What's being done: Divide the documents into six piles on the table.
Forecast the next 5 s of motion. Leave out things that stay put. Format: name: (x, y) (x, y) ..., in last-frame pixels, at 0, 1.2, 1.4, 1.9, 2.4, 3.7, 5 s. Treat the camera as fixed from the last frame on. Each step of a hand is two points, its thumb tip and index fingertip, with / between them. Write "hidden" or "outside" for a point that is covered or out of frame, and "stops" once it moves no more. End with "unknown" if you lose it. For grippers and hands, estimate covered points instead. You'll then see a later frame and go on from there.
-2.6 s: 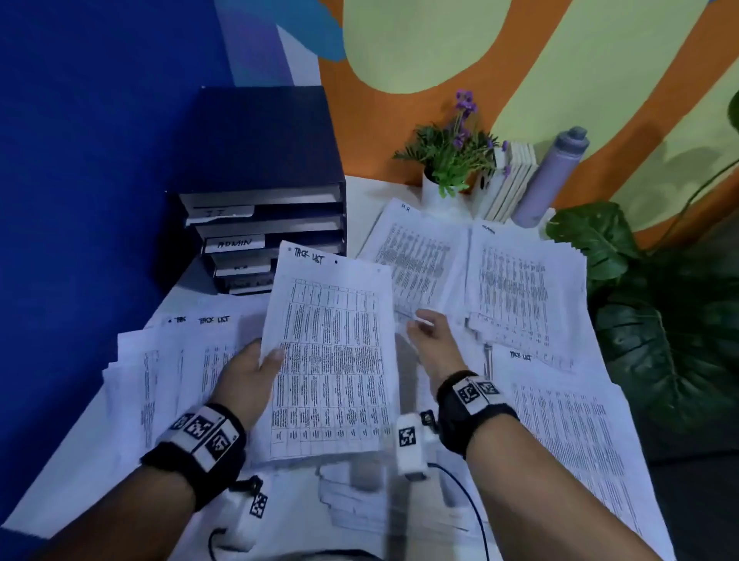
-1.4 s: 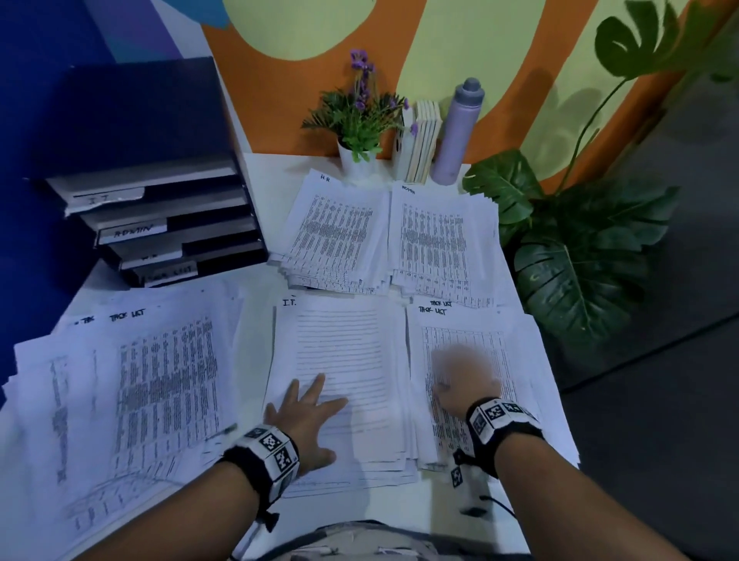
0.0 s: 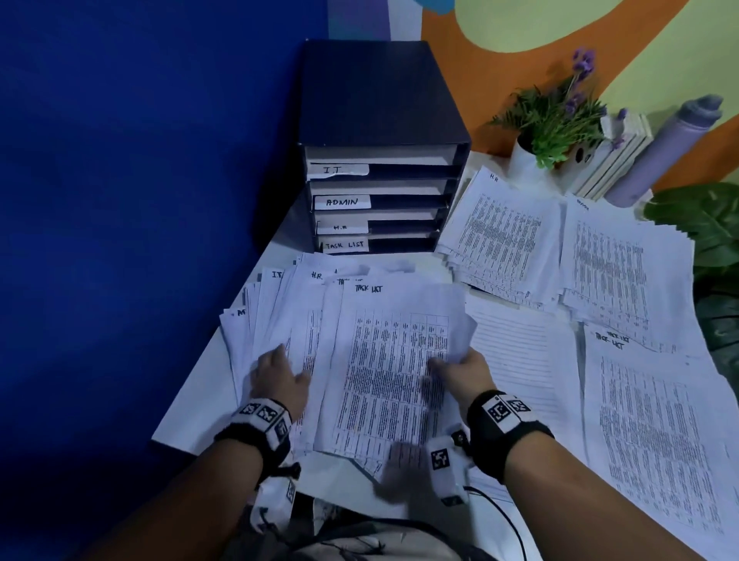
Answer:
bunch of Task List sheets: (393, 376) (417, 357) (437, 352) (509, 373) (528, 394) (669, 421) (669, 421)
H.R. table sheet: hidden (322, 317) (345, 309) (396, 319) (426, 327) (460, 314) (508, 243)
left hand: (308, 368)/(281, 343) (338, 339)/(331, 330) (367, 329)/(363, 325) (422, 327)/(417, 329) (472, 331)/(467, 341) (452, 330)/(454, 322) (356, 364)/(319, 326)
right hand: (432, 361)/(436, 359) (474, 343)/(471, 343) (501, 339)/(498, 330) (594, 373)/(602, 380) (615, 390)/(621, 372) (583, 361)/(593, 366) (550, 286)/(554, 264)

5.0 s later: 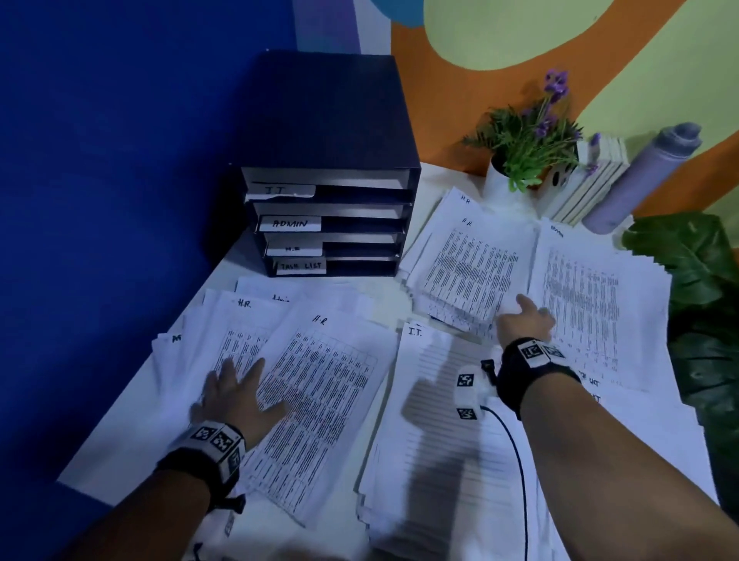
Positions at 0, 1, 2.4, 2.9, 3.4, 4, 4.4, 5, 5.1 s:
bunch of H.R. table sheets: (312, 399) (303, 416) (295, 425) (324, 448) (332, 448) (343, 365) (372, 415) (358, 343) (388, 329)
bunch of Admin table sheets: hidden hidden hidden (257, 355) (263, 363) (300, 223) (378, 262) (271, 204) (281, 293)
left hand: (293, 401)/(259, 357) (245, 420)/(201, 353) (230, 381)/(234, 377) (249, 407)/(212, 364) (231, 398)/(221, 364) (280, 346)/(275, 334) (311, 355)/(305, 343) (274, 294)/(279, 319) (288, 318)/(287, 323)
right hand: (510, 322)/(516, 297) (377, 406)/(374, 404) (374, 395)/(372, 375) (400, 403)/(398, 398) (407, 401)/(405, 390) (432, 334)/(442, 322) (435, 360)/(448, 329) (440, 376)/(433, 364) (472, 363)/(466, 359)

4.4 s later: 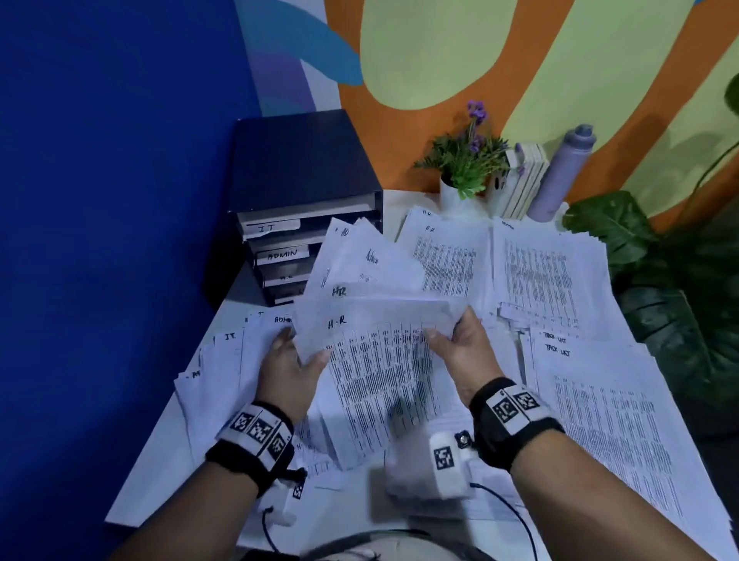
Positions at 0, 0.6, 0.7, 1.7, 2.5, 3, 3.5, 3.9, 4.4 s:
bunch of H.R. table sheets: (381, 376) (357, 327) (378, 319) (448, 253) stops
bunch of Admin table sheets: (364, 266) (271, 235) (289, 305) (349, 331) (439, 359) (471, 365) (471, 369) (471, 369) (466, 346)
left hand: (323, 349)/(316, 343) (287, 300)/(293, 322) (300, 321)/(299, 326) (306, 349)/(315, 327) (389, 351)/(381, 345) (401, 343)/(396, 343) (402, 352)/(400, 340) (412, 354)/(417, 341) (423, 328)/(429, 305)
right hand: (424, 333)/(428, 305) (431, 350)/(424, 341) (456, 336)/(450, 334) (432, 294)/(443, 290) (488, 349)/(497, 329) (543, 358)/(557, 378) (543, 368)/(548, 361) (533, 359)/(536, 341) (507, 344)/(510, 332)

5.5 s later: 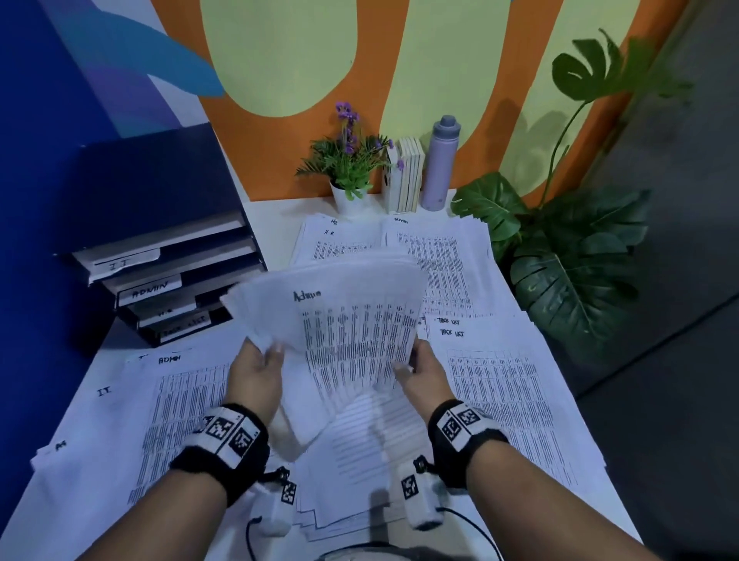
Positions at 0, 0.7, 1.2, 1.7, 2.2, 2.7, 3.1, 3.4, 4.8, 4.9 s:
bunch of Admin table sheets: (346, 335) (369, 305) (458, 264) (451, 266) stops
bunch of ADMIN table sheets: (179, 411) (179, 411) (179, 411) (179, 411) (182, 459) (193, 461) (188, 464) (181, 464) (295, 361) (299, 361)
bunch of blank I.T. sheets: hidden hidden hidden hidden (98, 403) (98, 403) (98, 403) (98, 405) (211, 256) (215, 256)
left hand: (281, 341)/(286, 333) (283, 357)/(263, 342) (260, 401)/(248, 378) (189, 471)/(142, 443) (163, 483)/(152, 454) (151, 462)/(153, 473) (163, 466)/(155, 476) (162, 448)/(158, 467) (219, 344)/(223, 339) (223, 344)/(225, 341)
right hand: (393, 364)/(400, 343) (418, 349)/(433, 347) (470, 305)/(472, 303) (302, 401)/(299, 396) (269, 419)/(281, 418) (286, 428)/(293, 425) (277, 421)/(286, 423) (268, 426)/(279, 428) (367, 337)/(369, 339) (369, 338)/(364, 328)

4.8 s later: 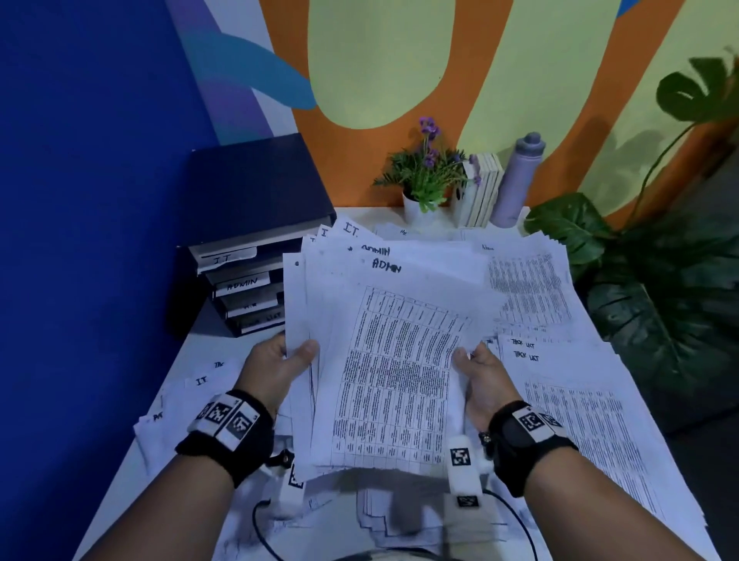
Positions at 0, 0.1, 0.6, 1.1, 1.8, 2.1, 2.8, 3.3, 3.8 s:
bunch of ADMIN table sheets: (398, 368) (400, 369) (401, 378) (363, 311) (524, 276) (520, 282) (513, 282) stops
bunch of blank I.T. sheets: (323, 260) (326, 259) (343, 241) (294, 190) (378, 310) (397, 310) (389, 372) (353, 337) (346, 354)
left hand: (315, 343)/(319, 338) (318, 342)/(320, 340) (325, 332)/(328, 327) (314, 306)/(308, 314) (331, 348)/(347, 337) (352, 351)/(369, 340) (306, 368)/(271, 324) (295, 351)/(248, 315) (294, 366)/(287, 346)
right hand: (449, 352)/(455, 354) (452, 352)/(448, 342) (453, 355)/(452, 338) (427, 372)/(424, 354) (573, 328)/(591, 312) (522, 311)/(552, 292) (443, 368)/(433, 346) (406, 337)/(410, 313) (409, 355)/(407, 336)

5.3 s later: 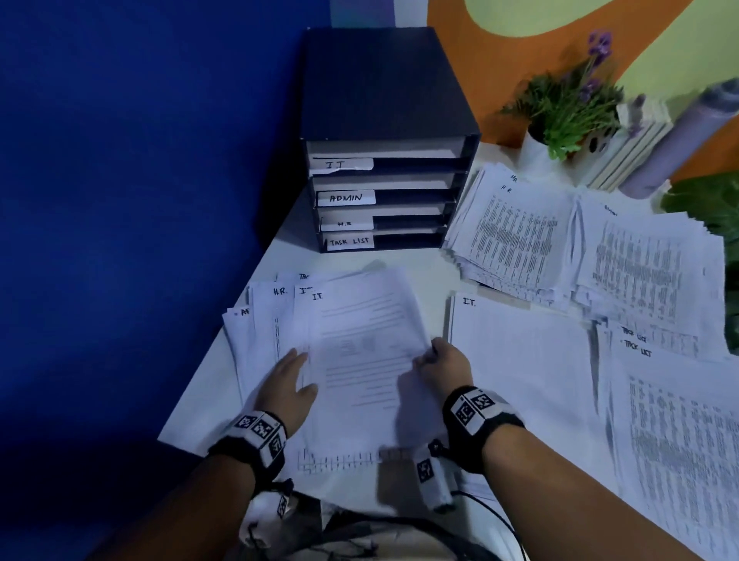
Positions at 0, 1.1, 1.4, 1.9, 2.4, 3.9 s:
bunch of I.T. text sheets: (360, 361) (416, 334) (450, 334) (456, 336) (507, 385) (484, 464)
bunch of H.R. table sheets: (281, 330) (281, 330) (281, 330) (281, 330) (281, 330) (577, 357)
left hand: (314, 382)/(305, 350) (353, 339)/(350, 315) (356, 319)/(360, 310) (391, 305)/(399, 308) (341, 386)/(308, 345) (401, 312)/(394, 305)
right hand: (422, 362)/(433, 365) (475, 331)/(474, 328) (513, 342)/(508, 333) (509, 347)/(512, 321) (536, 367)/(551, 329) (543, 351)/(536, 337)

